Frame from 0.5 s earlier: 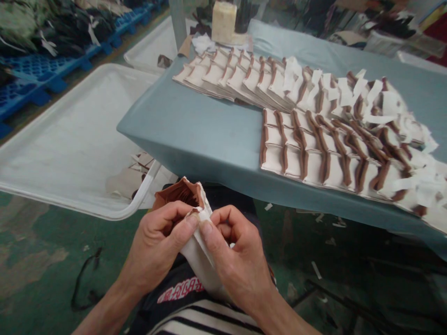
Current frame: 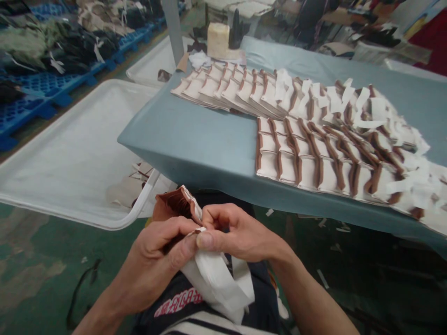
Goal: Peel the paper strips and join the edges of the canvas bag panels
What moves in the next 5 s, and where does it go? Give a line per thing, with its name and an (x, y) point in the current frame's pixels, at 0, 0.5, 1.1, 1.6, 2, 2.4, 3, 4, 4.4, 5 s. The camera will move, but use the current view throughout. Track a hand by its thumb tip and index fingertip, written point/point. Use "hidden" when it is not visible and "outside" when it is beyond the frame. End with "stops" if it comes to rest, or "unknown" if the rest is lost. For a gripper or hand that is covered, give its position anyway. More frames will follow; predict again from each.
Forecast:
cream canvas bag with brown lining: (196, 249) (196, 252) (192, 258) (183, 255) (189, 249) (191, 245) (188, 254) (189, 281) (186, 258) (188, 281)
white strip: (222, 277) (215, 279) (196, 284) (206, 285) (202, 280) (199, 281) (196, 291) (156, 285) (135, 282) hidden
left hand: (202, 235)/(200, 252) (200, 225)/(198, 248) (190, 223)/(185, 244) (192, 228)/(197, 244) (186, 225)/(198, 224) (180, 227)/(203, 232) (186, 234)/(187, 248) unknown
right hand: (184, 250)/(220, 240) (203, 233)/(216, 243) (191, 230)/(213, 246) (182, 244)/(194, 230) (202, 229)/(216, 236) (204, 236)/(212, 236) (207, 236)/(207, 247) outside/(227, 282) (216, 256)/(242, 256) (217, 236)/(229, 237)

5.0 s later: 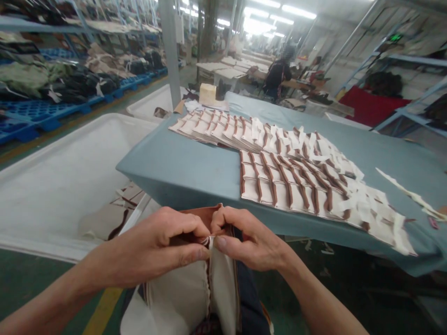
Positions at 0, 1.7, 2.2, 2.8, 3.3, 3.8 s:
cream canvas bag with brown lining: (192, 279) (232, 217) (246, 219) (262, 220) (244, 237) (217, 246)
right hand: (213, 242)/(223, 243) (219, 252)/(231, 231) unknown

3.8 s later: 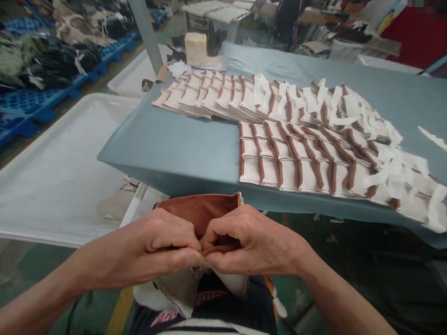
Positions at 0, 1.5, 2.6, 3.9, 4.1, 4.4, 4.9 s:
cream canvas bag with brown lining: (196, 256) (193, 268) (207, 280) (183, 284) (162, 294) (165, 295) (196, 266)
left hand: (201, 252)/(182, 279) (179, 249)/(175, 263) (168, 245)/(180, 252) (140, 254)/(116, 278) unknown
right hand: (203, 262)/(214, 263) (171, 283)/(186, 248) (194, 260)/(199, 264) (203, 259)/(216, 249) (183, 284)/(199, 273) (181, 274)/(196, 263) (191, 262)/(205, 245)

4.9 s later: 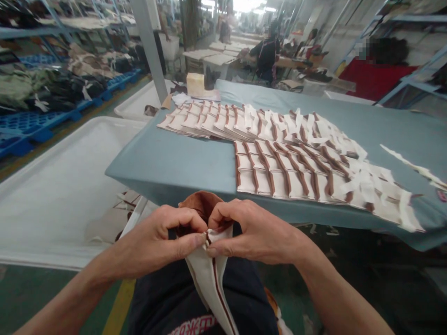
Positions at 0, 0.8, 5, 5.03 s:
left hand: (200, 235)/(202, 248) (203, 238)/(195, 254) unknown
right hand: (203, 252)/(214, 238) (209, 234)/(215, 243) (330, 167)/(336, 164) (329, 167)/(336, 164)

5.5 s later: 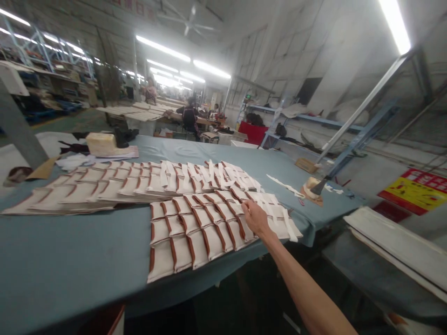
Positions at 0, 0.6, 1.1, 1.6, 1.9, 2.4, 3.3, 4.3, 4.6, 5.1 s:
right hand: (235, 207)/(239, 202) outside unknown

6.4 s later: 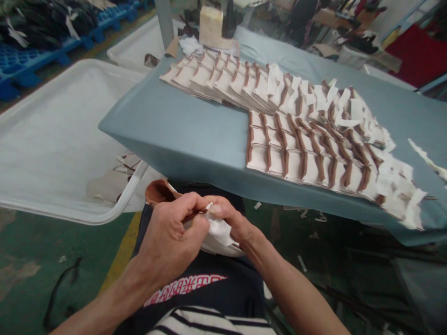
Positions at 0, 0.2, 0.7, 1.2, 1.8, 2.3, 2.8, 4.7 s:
cream canvas bag with brown lining: (196, 221) (203, 225) (202, 234) (200, 222) (200, 229) (202, 228) (208, 234) hidden
white strip: (220, 231) (219, 226) (223, 248) (213, 247) (209, 260) (215, 271) (218, 287) hidden
left hand: (200, 215)/(209, 223) (199, 213)/(209, 219) (195, 217)/(206, 230) (187, 210)/(200, 216) (187, 218)/(204, 222) (206, 228)/(186, 253) (207, 248)/(177, 262) unknown
right hand: (200, 208)/(212, 217) (200, 210)/(216, 215) (210, 221)/(195, 202) (205, 216)/(209, 219) (214, 222)/(210, 222) (218, 232)/(216, 243) (203, 261)/(216, 257) (280, 195)/(270, 204)

